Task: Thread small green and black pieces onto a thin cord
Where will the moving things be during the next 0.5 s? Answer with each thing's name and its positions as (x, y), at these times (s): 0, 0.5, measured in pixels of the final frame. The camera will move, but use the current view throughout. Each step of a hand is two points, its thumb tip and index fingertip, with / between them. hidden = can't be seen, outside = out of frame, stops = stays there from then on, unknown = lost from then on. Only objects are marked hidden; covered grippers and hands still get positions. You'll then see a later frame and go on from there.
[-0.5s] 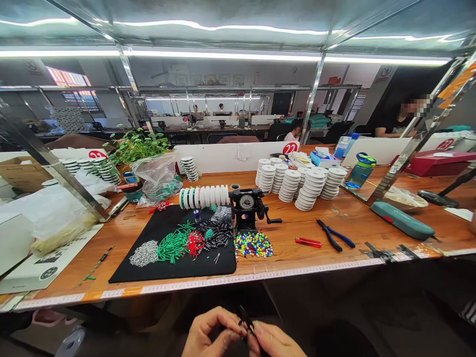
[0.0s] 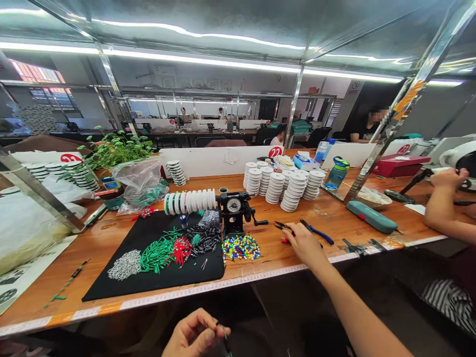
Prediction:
right hand: (283, 232)/(282, 233) (293, 243)/(286, 242)

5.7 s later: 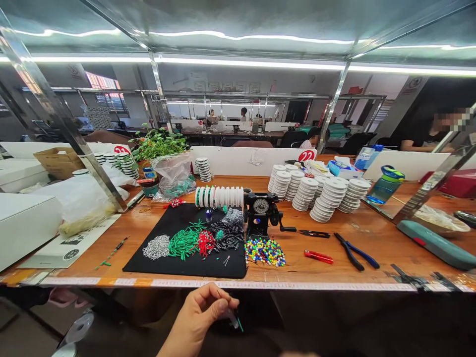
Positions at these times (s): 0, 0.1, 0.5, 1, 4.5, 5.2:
cord with green and black pieces: (238, 320) (239, 325) (244, 312) (278, 296) (236, 323) (237, 341)
clear plastic tube: (232, 317) (232, 323) (232, 330) hidden (226, 265) (226, 265)
left hand: (230, 298)/(227, 304) (229, 301)/(227, 307) (240, 308)/(237, 301) (253, 298)/(254, 291) outside (243, 347)/(241, 347)

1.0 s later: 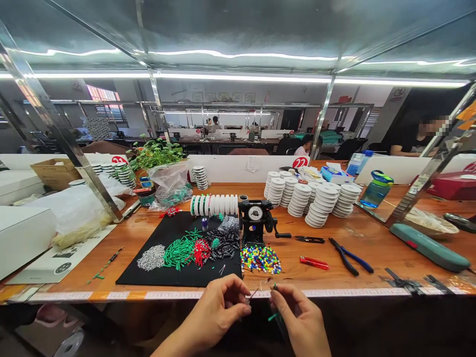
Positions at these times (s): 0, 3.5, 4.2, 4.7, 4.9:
cord with green and black pieces: (274, 305) (232, 336) (233, 355) stops
left hand: (249, 308)/(250, 301) outside outside outside outside/(227, 355)
right hand: (272, 291)/(270, 291) (242, 340)/(245, 345) (245, 356)/outside outside/(235, 351) (242, 354)/outside

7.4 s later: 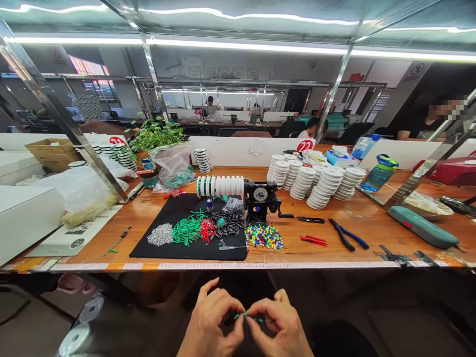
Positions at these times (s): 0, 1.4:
cord with green and black pieces: (245, 314) (234, 316)
left hand: (233, 313)/(241, 320) (228, 322)/(235, 318)
right hand: (249, 316)/(248, 321) (242, 314)/(238, 322)

